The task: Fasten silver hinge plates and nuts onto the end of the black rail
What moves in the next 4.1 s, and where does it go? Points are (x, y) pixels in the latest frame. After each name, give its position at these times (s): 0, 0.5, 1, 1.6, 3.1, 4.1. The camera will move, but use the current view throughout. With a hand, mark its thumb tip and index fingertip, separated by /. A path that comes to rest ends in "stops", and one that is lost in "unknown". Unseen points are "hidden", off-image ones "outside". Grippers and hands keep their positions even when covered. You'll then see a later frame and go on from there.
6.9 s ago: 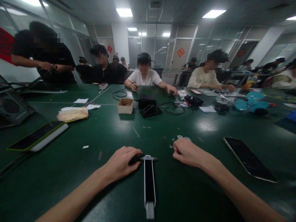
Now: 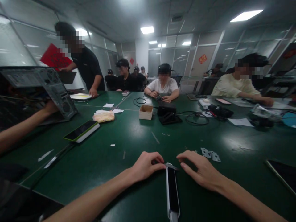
left hand: (166, 168)/(165, 165) (163, 169)/(164, 166) (162, 167)/(163, 165) stops
right hand: (181, 163)/(177, 160) (181, 168)/(179, 169) (181, 170)/(179, 170) (180, 169)/(178, 168) (180, 169)/(176, 166) (214, 150)/(216, 155)

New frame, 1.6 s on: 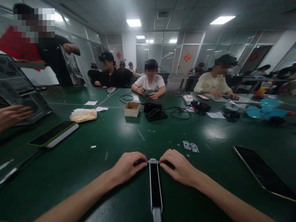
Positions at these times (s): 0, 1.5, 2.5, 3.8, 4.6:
silver hinge plate: (187, 146) (187, 146) (187, 146) (186, 145) (162, 164)
left hand: (144, 165)/(147, 162) (145, 162)/(147, 162) (144, 163)/(146, 161) (143, 162)/(146, 161) (151, 177)/(150, 169)
right hand: (163, 165)/(161, 164) (162, 165)/(159, 163) (194, 143)/(196, 147) (188, 144)/(194, 149) (168, 160)/(170, 166)

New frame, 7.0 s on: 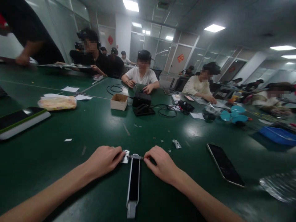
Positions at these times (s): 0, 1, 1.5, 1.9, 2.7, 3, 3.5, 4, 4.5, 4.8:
silver hinge plate: (177, 144) (150, 152) (146, 158) stops
left hand: (125, 153)/(119, 160) (125, 159)/(127, 159) stops
right hand: (146, 160)/(145, 161) (151, 154)/(154, 159) (146, 158)/(146, 164) (148, 157)/(148, 159) (161, 147)/(158, 145) (160, 148)/(157, 149) (148, 158)/(143, 159) stops

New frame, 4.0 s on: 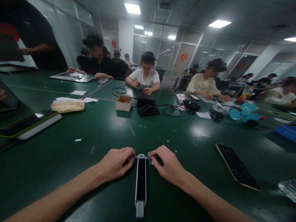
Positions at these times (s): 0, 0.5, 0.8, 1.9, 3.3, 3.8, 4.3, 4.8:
small silver nut: (167, 141) (167, 141) (167, 141) (168, 141) (164, 155) hidden hidden hidden
right hand: (154, 157)/(151, 158) (153, 158)/(151, 159) (153, 156)/(150, 157) (168, 142)/(166, 139) (164, 160)/(160, 158) (152, 160)/(148, 157) stops

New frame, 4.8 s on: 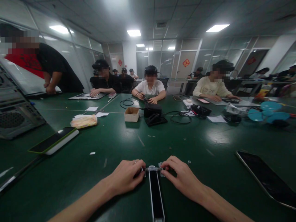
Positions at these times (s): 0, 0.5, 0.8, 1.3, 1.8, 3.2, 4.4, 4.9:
right hand: (163, 171)/(160, 170) (163, 169)/(160, 170) (163, 170)/(160, 169) (163, 168)/(161, 168) (164, 172)/(161, 170) (166, 169)/(162, 169) (186, 160)/(194, 163) (171, 165)/(165, 166)

